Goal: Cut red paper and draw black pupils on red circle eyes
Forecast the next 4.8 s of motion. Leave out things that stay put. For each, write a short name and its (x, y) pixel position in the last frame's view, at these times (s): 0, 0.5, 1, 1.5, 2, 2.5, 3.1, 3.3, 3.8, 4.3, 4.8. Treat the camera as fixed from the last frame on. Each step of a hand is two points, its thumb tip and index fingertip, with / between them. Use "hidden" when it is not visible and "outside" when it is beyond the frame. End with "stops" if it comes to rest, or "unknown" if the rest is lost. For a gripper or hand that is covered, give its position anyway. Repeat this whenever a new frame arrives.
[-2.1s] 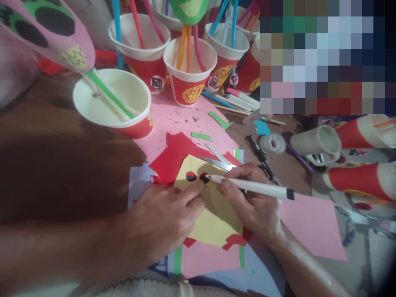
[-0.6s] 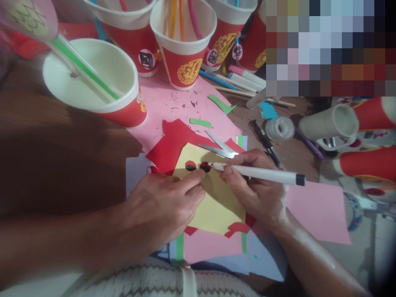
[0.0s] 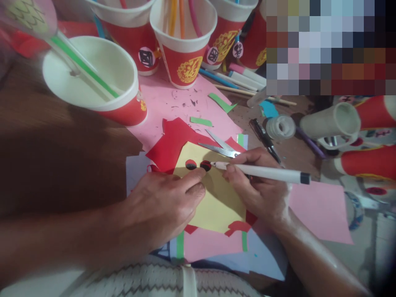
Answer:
white marker pen: (261, 172) (262, 173) (287, 184) (267, 195) (257, 195) (241, 198) (272, 194) (272, 183) (244, 171) (234, 175) (232, 176)
red paper circle eye with black pupil: (205, 166) (206, 166) (205, 166) (210, 170) (208, 171) (208, 174) stops
left hand: (190, 195)/(195, 199) (190, 195)/(196, 199) (190, 196)/(190, 203) (198, 199)/(195, 204) (198, 199)/(200, 203) (204, 203)/(215, 201) (162, 177)/(180, 173) (163, 173)/(182, 169) stops
right hand: (227, 167)/(232, 169) (228, 168)/(234, 170) (248, 164)/(241, 164) (234, 173)/(222, 176) (232, 173)/(224, 172) (226, 182)/(217, 177) (245, 181)/(227, 168) (239, 174)/(231, 165) (214, 167)/(217, 164) (207, 169)/(211, 169) (206, 169)/(210, 170)

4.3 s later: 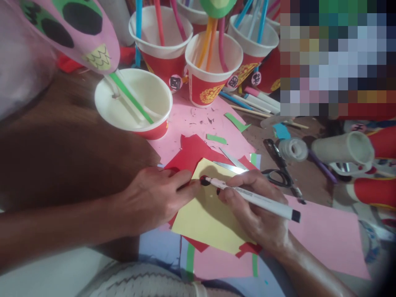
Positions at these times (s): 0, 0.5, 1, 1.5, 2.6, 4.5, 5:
white marker pen: (254, 199) (251, 199) (255, 200) (257, 200) (260, 202) outside (351, 264)
black marker cap: hidden hidden hidden hidden hidden (268, 200) (279, 194)
left hand: (178, 189)/(195, 184) (178, 190)/(196, 184) (179, 189)/(195, 185) (181, 188)/(195, 186) (186, 189)/(194, 187) (236, 187)/(253, 172) (249, 176)/(247, 157)
right hand: (225, 189)/(229, 190) (223, 189)/(228, 190) (226, 190)/(230, 190) (228, 190)/(232, 191) (232, 190)/(235, 191) outside/(308, 239) (305, 243)/(305, 232)

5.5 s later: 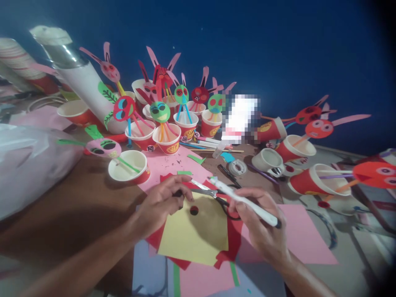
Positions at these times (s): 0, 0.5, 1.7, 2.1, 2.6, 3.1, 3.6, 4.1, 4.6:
white marker pen: (244, 202) (226, 213) (237, 203) (264, 186) (261, 187) stops
black marker cap: (178, 193) (186, 208) (205, 213) (272, 207) stops
red paper circle eye with black pupil: (194, 210) (194, 210) (194, 210) (194, 210) (194, 210) (194, 213) (195, 214) (196, 214) (195, 220)
left hand: (188, 200)/(194, 184) (184, 220)/(201, 192) (186, 215)/(199, 193) (175, 196)/(177, 194) (175, 197)/(179, 195) (175, 200)/(183, 200) (176, 201)/(183, 201) (178, 203)/(185, 202) (190, 216)/(190, 223)
right hand: (236, 207)/(235, 199) (221, 209)/(217, 213) (235, 196)/(232, 206) (258, 179)/(267, 183) (203, 208)/(197, 209) (199, 215)/(194, 211) (199, 216)/(195, 213) (199, 216)/(198, 215) (197, 224)/(198, 217)

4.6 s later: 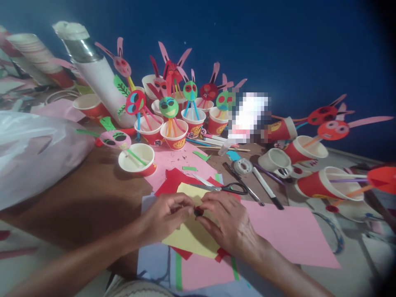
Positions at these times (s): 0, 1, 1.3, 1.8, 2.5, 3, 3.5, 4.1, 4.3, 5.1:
red paper circle eye with black pupil: (199, 212) (195, 210) (196, 211) (207, 194) stops
left hand: (193, 208)/(194, 215) (190, 207)/(189, 211) (192, 208)/(190, 213) (178, 193)/(179, 199) (182, 197)/(183, 192) (182, 202)/(184, 198) (184, 201)/(183, 200) (182, 200)/(183, 199) (178, 197)/(183, 201) (179, 195)/(182, 199)
right hand: (200, 216)/(201, 210) (202, 208)/(201, 213) (202, 209)/(203, 214) (214, 195)/(213, 200) stops

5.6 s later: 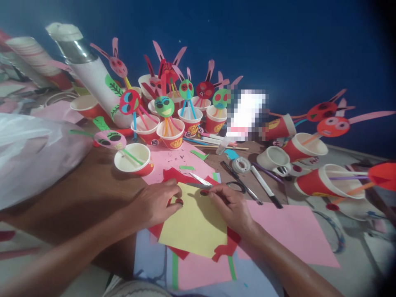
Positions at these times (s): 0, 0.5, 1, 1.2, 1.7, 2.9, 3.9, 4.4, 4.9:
red paper circle eye with black pupil: (179, 202) (179, 202) (179, 201) (179, 201) (179, 201) hidden (138, 191) stops
black-handled scissors: (215, 187) (215, 187) (215, 187) (220, 197) (223, 201) (222, 221) (220, 225) stops
left hand: (181, 202)/(179, 200) (181, 202)/(178, 200) (181, 201)/(179, 200) (180, 202)/(178, 201) (180, 202)/(179, 200) (162, 197)/(154, 200) (140, 189)/(146, 190) (138, 188)/(146, 190) (132, 188)/(137, 187)

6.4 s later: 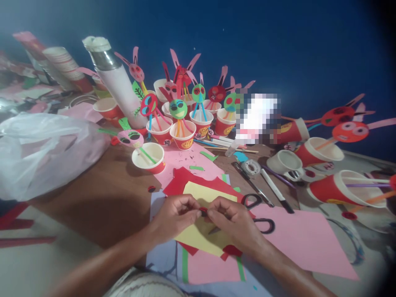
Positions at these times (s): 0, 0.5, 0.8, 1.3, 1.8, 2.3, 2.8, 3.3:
red paper circle eye with black pupil: (152, 189) (152, 189) (152, 189) (152, 189) (152, 189) (150, 191) (167, 198) (190, 208)
left hand: (201, 213)/(197, 215) (199, 212)/(196, 215) (199, 213)/(197, 215) (199, 214)/(196, 218) (174, 198)/(174, 199) (152, 190)/(154, 185) (148, 192)/(147, 191) (191, 206)/(188, 206)

